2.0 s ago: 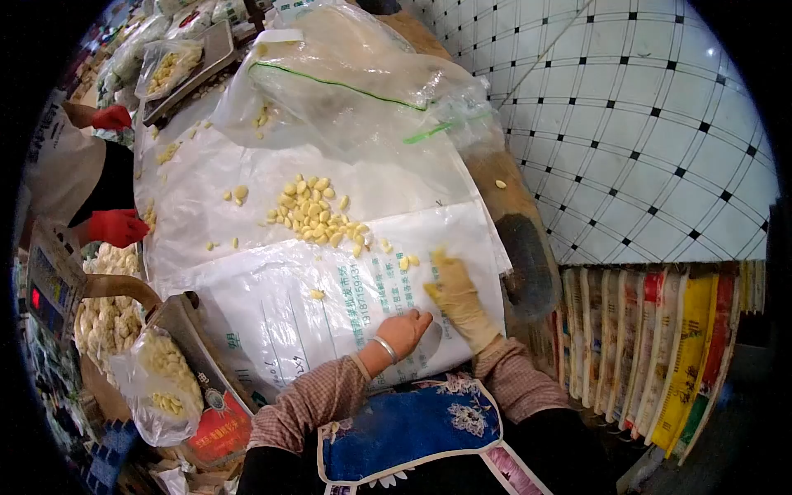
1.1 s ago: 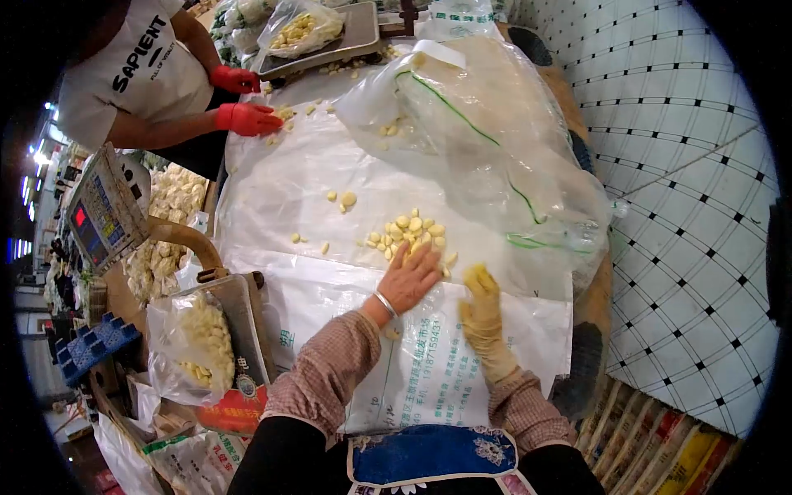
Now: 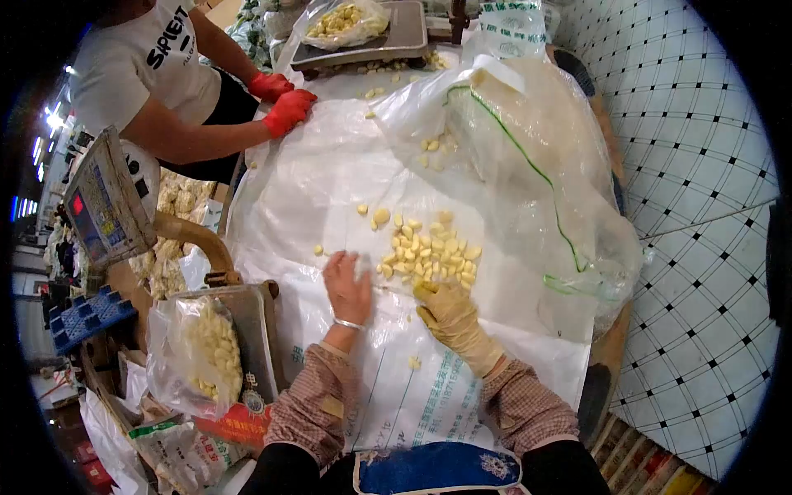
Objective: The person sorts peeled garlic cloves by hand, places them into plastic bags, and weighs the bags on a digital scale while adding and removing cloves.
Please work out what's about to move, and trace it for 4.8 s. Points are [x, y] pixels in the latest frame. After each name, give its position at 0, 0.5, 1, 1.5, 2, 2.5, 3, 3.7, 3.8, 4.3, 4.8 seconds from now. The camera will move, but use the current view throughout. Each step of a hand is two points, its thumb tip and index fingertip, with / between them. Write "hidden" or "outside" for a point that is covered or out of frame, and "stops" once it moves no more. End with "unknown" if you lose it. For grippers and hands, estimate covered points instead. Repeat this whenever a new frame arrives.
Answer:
handful of peeled garlic cloves: [428, 254] [426, 246] [426, 246] [413, 264] [422, 255] [424, 268] [432, 252] [199, 380] [159, 407] [178, 361] hidden
left hand: [365, 274]/[356, 255] [392, 227]/[389, 222] [325, 437]/[319, 438] [387, 295]/[385, 293] [353, 428]/[352, 422] [401, 246]/[386, 224] [421, 240]/[418, 227] [162, 402]/[152, 381] [140, 423]/[132, 404] [153, 359]/[156, 347] [268, 369]/[263, 359]
right hand: [427, 299]/[427, 289] [429, 154]/[435, 126] [329, 226]/[338, 190] [389, 240]/[394, 239] [415, 173]/[420, 165] [410, 247]/[404, 232] [423, 239]/[432, 216] [170, 397]/[163, 361] [141, 422]/[128, 396] [162, 373]/[151, 353] [451, 307]/[459, 290]

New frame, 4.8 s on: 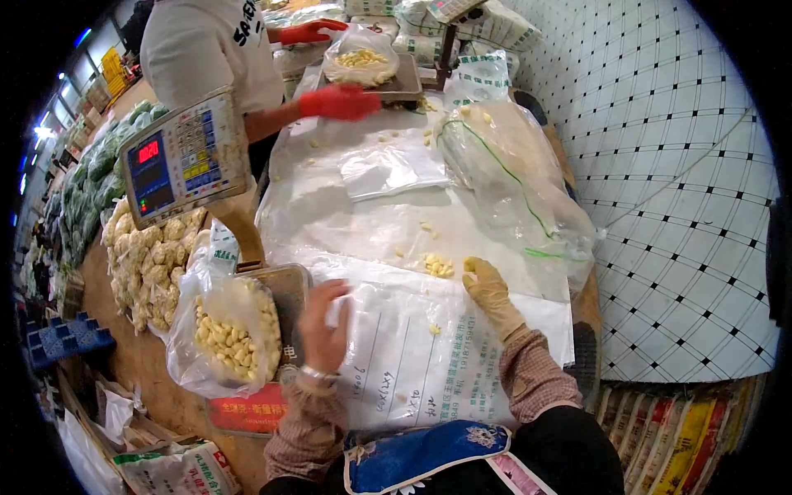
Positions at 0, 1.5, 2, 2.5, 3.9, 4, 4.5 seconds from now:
left hand: [341, 301]/[341, 289] [423, 271]/[418, 253] [419, 249]/[403, 218] [369, 213]/[366, 205] [195, 376]/[185, 364] [195, 376]/[187, 364] [171, 381]/[167, 374]
right hand: [462, 272]/[466, 260] [454, 253]/[451, 237] [435, 233]/[444, 213] [401, 252]/[408, 221] [186, 351]/[174, 330] [186, 341]/[164, 307] [229, 292]/[228, 267]

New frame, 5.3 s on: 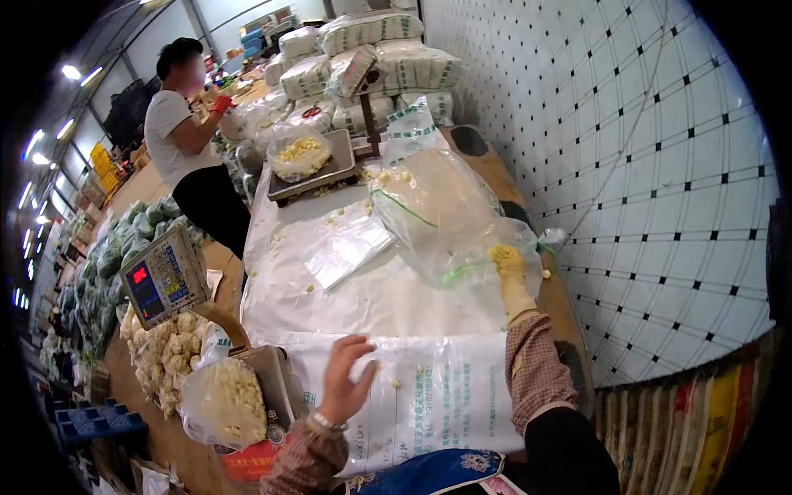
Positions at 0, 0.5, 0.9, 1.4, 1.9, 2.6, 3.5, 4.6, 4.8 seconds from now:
large clear plastic sack with green string: [448, 217] [449, 222] [458, 221] [456, 221] [441, 270] [449, 305] [377, 271] [441, 261] [447, 257]
left hand: [374, 364]/[370, 350] [455, 307]/[450, 285] [460, 304]/[455, 265] [470, 288]/[461, 287] [407, 380]/[407, 382] [408, 327]/[414, 318] [366, 318]/[385, 287] [394, 206]/[394, 211] [425, 190]/[428, 201]
right hand: [494, 249]/[506, 242] [497, 253]/[507, 249] [458, 281]/[459, 280] [506, 287]/[500, 280] [461, 329]/[460, 313] [434, 432]/[427, 415] [424, 262]/[424, 263] [447, 271]/[445, 270] [465, 285]/[462, 284]

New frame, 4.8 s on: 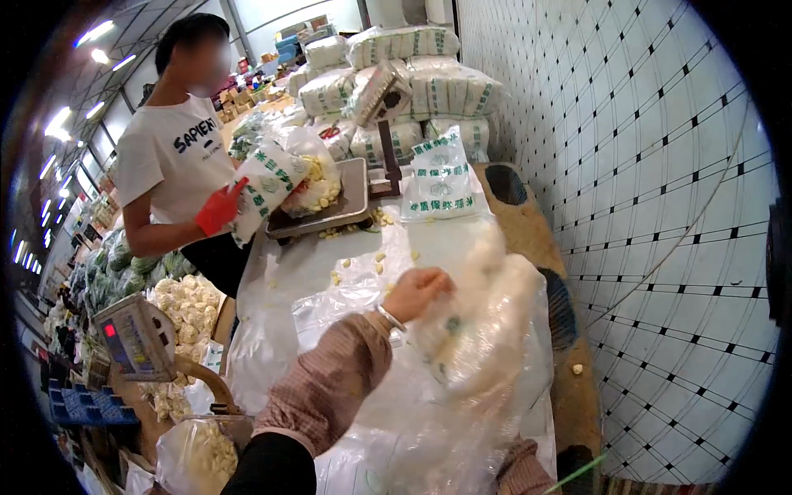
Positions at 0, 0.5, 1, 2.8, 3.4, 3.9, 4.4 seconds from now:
large clear plastic sack with green string: [464, 359] [480, 480] [457, 457] [647, 291] hidden hidden hidden
white garlic pack with green print: [485, 322] [570, 447] outside outside [415, 415] [392, 377] [420, 352]
white garlic pack with green print: hidden hidden outside [450, 424] stops
left hand: [446, 277]/[449, 290] [562, 492]/[547, 488] [370, 447]/[361, 450] unknown
right hand: [480, 390]/[477, 385] outside [579, 459]/[572, 453] unknown

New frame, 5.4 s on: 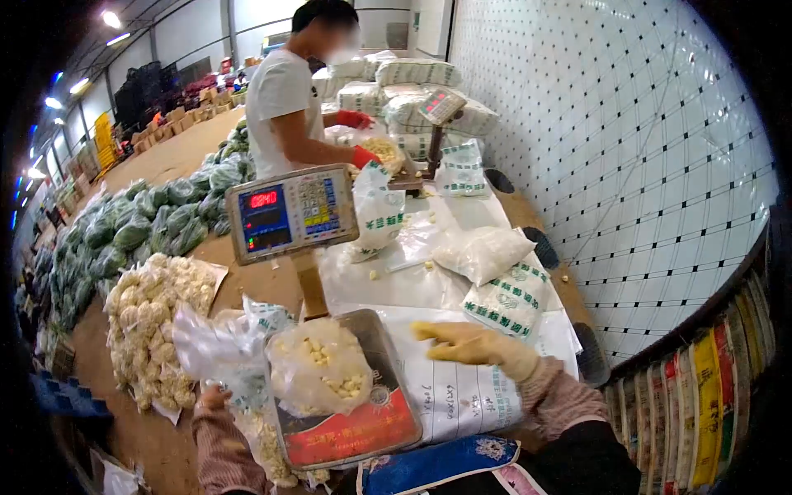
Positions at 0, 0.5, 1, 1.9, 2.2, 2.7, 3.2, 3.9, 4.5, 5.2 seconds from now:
white garlic pack with green print: [483, 254] [483, 254] [485, 250] [517, 344] [505, 356] [502, 332] [473, 353] stops
stack of flat clear plastic bags: [421, 249] [421, 249] [421, 249] [421, 249] [421, 249] [421, 249] [413, 250] [419, 254] [437, 328] [415, 295]
left hand: [232, 391]/[225, 387] [246, 391]/[240, 378] [346, 403]/[330, 387] [466, 375]/[446, 342] [472, 358]/[476, 356] [493, 302]/[483, 303] [445, 311]/[431, 306] [420, 269]/[415, 263] [434, 285]/[430, 282] [399, 286]/[397, 283]
right hand: [430, 357]/[417, 324] [442, 301]/[446, 297] [474, 264]/[460, 272] [571, 280]/[555, 283] [556, 336]/[543, 343] [522, 270]/[514, 273] [435, 253]/[443, 240] [463, 247]/[457, 238] [430, 274]/[430, 272] [441, 277]/[437, 268]

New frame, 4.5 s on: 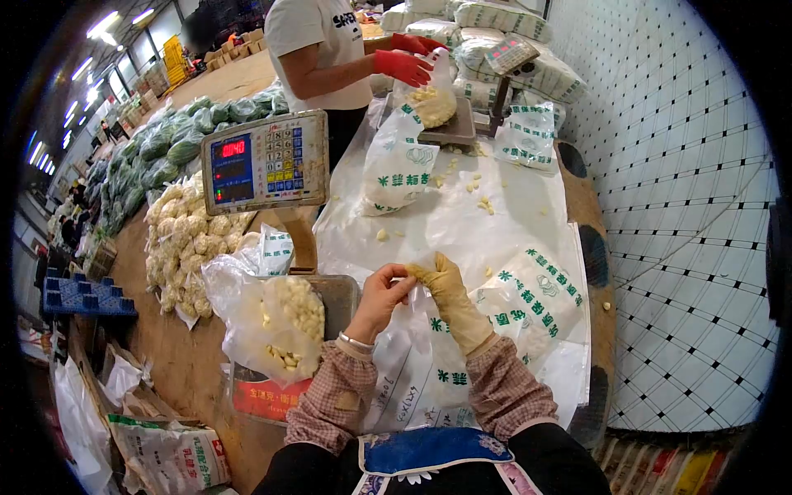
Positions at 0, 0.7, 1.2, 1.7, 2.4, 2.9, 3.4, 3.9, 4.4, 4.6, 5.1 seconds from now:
white garlic pack with green print: [448, 365] [448, 365] [448, 365] [448, 365] [448, 365] [472, 351] [489, 376] [501, 374] [517, 379] [516, 372] [511, 372]
stack of flat clear plastic bags: [408, 328] [403, 279] [421, 267] [455, 262] [434, 272] stops
single thin clear plastic bag: hidden hidden [376, 258] [334, 247] [374, 242] [368, 255] stops
left hand: [414, 280]/[413, 273] [371, 268]/[370, 264] [363, 268]/[360, 264] [306, 268]/[299, 265] [382, 236]/[373, 232] [436, 300]/[430, 291] [450, 367]/[451, 362] [502, 383]/[521, 354] [548, 370]/[553, 366] [538, 359]/[537, 356] [536, 352]/[532, 349]
right hand: [410, 266]/[414, 262] [427, 272]/[429, 258] [450, 254]/[449, 255] [489, 242]/[494, 232] [414, 301]/[419, 277] [493, 302]/[506, 278] [541, 357]/[540, 350] [546, 371]/[550, 360] [561, 372]/[566, 364] [559, 357]/[563, 350] [547, 351]/[548, 349]

